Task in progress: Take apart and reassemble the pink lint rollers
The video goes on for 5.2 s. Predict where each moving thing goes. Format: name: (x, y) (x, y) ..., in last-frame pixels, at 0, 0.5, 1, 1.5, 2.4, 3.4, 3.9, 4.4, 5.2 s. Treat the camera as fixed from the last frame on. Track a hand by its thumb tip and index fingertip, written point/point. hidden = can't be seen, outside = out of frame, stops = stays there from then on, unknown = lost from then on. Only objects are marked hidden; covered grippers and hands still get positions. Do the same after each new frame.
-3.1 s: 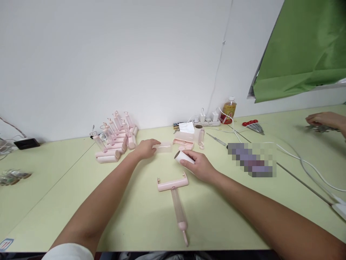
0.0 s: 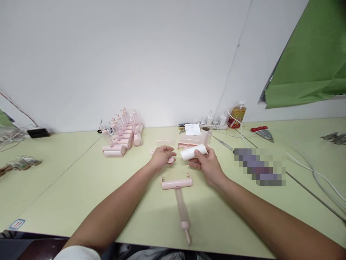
white lint paper roll: (193, 152) (191, 154) (148, 133) (154, 136) stops
pink roller head frame: (177, 183) (177, 183) (177, 183) (176, 183) (186, 172) (186, 166) stops
translucent pink handle tube: (182, 205) (182, 205) (182, 205) (180, 206) (176, 172) (161, 153) (166, 156) (164, 155) (161, 152)
pink handle cap with loop: (187, 231) (187, 231) (187, 231) (185, 231) hidden hidden (181, 167) (185, 169) (195, 157)
left hand: (172, 153)/(174, 150) (171, 150)/(174, 146) (150, 130)/(149, 129) (156, 132)/(152, 129) (183, 172)/(185, 173) (164, 149)/(166, 152) (167, 150)/(163, 151) (184, 172)/(184, 169) (166, 156)/(167, 149)
right hand: (194, 150)/(200, 149) (191, 152)/(197, 149) (187, 158)/(187, 154) (179, 186)/(180, 186) (185, 166)/(181, 168) (188, 165)/(191, 168) (183, 165)/(182, 163) (185, 162)/(186, 164) (196, 153)/(198, 150)

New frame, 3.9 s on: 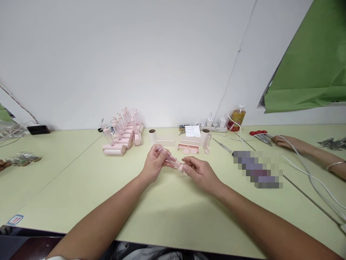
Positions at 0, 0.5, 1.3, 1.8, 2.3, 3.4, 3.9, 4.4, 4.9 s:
pink roller head frame: (173, 164) (173, 164) (173, 164) (173, 164) (173, 164) (173, 164) (173, 164) (185, 170) (179, 165)
translucent pink handle tube: (167, 156) (164, 154) (162, 152) (156, 155) (153, 153) stops
pink handle cap with loop: (181, 167) (185, 169) (195, 157) stops
left hand: (168, 150)/(164, 151) (183, 172)/(184, 170) (166, 156)/(167, 149) (154, 161)/(158, 152) (152, 156)/(155, 152) (157, 153)/(153, 142) (168, 158)/(169, 150) (177, 175)/(179, 174) (172, 171)/(171, 171)
right hand: (183, 165)/(181, 164) (185, 162)/(186, 165) (196, 154)/(197, 151) (196, 160)/(195, 159) (193, 158)/(193, 157) (193, 158)/(193, 156) (193, 157)/(193, 157) (195, 155)/(195, 155) (196, 154)/(195, 154)

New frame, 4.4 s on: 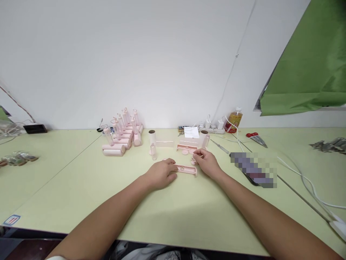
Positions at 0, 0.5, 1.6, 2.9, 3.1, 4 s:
pink roller head frame: (184, 170) (179, 165) (176, 161) stops
left hand: (176, 175)/(178, 174) (171, 171)/(170, 171) (170, 171)/(169, 166) stops
right hand: (194, 155)/(193, 155) (194, 155)/(193, 155) (216, 147)/(218, 148) (216, 146)/(216, 146) (215, 146)/(215, 146) (239, 149)/(239, 147)

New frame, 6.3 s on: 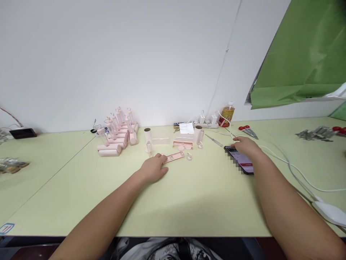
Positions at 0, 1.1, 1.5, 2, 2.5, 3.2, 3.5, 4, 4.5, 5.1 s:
left hand: (167, 168)/(166, 163) (167, 168)/(166, 163) (167, 168)/(166, 163) (167, 168)/(167, 163) (167, 168)/(167, 163) (164, 164)/(169, 153) (164, 160)/(167, 151) (167, 163)/(168, 155) (167, 165)/(169, 154) (168, 166)/(171, 156)

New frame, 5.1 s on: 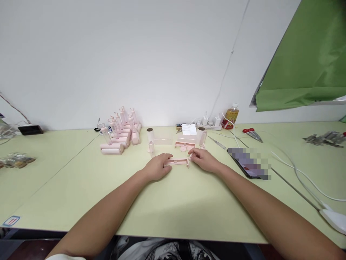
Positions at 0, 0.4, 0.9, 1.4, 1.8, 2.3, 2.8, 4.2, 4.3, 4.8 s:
white lint paper roll: (150, 135) (150, 135) (150, 135) (150, 135) (150, 135) (150, 134) (183, 140) (191, 145) (189, 147) (188, 148)
round pink end cap: hidden hidden (164, 156) (164, 156) (164, 156) (164, 156) hidden (169, 142) (167, 147) (165, 176)
left hand: (169, 167)/(173, 157) (169, 166)/(172, 156) (151, 144)/(154, 143) (146, 142)/(147, 137) (144, 137)/(143, 134) (151, 135)/(150, 133) (174, 143)/(171, 143) (172, 144)/(173, 141) (168, 147)/(166, 146) (164, 159)/(169, 159)
right hand: (191, 158)/(189, 157) (191, 158)/(188, 157) (191, 156)/(187, 153) (197, 150)/(193, 149) (203, 145)/(201, 144) (200, 147)/(197, 147) (202, 142)/(191, 137) (204, 141)/(201, 143) (201, 144)/(198, 145) (198, 146)/(196, 147)

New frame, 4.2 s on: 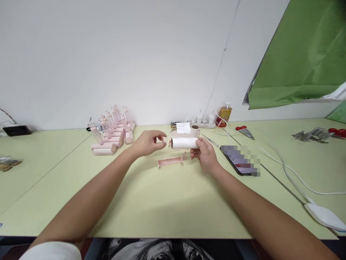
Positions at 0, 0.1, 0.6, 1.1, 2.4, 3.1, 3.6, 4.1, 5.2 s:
white lint paper roll: (184, 143) (182, 146) (181, 147) (179, 150) (174, 155) (173, 156) (173, 155) (181, 146) (183, 148)
round pink end cap: (162, 141) (160, 146) (157, 176) (156, 179) (158, 158) (159, 159) (159, 159) (167, 145) (169, 148)
left hand: (165, 143)/(166, 139) (160, 146)/(158, 145) (157, 158)/(161, 158) (156, 189)/(157, 176) (160, 165)/(158, 157) (160, 166)/(158, 157) (161, 165)/(160, 156) (157, 159)/(142, 139) (170, 175)/(168, 149)
right hand: (196, 140)/(193, 141) (193, 142)/(191, 143) (190, 144)/(189, 146) (189, 146)/(188, 146) (185, 152)/(184, 149) (186, 151)/(183, 149) (184, 152)/(182, 148) (191, 144)/(189, 145) (188, 145)/(187, 144)

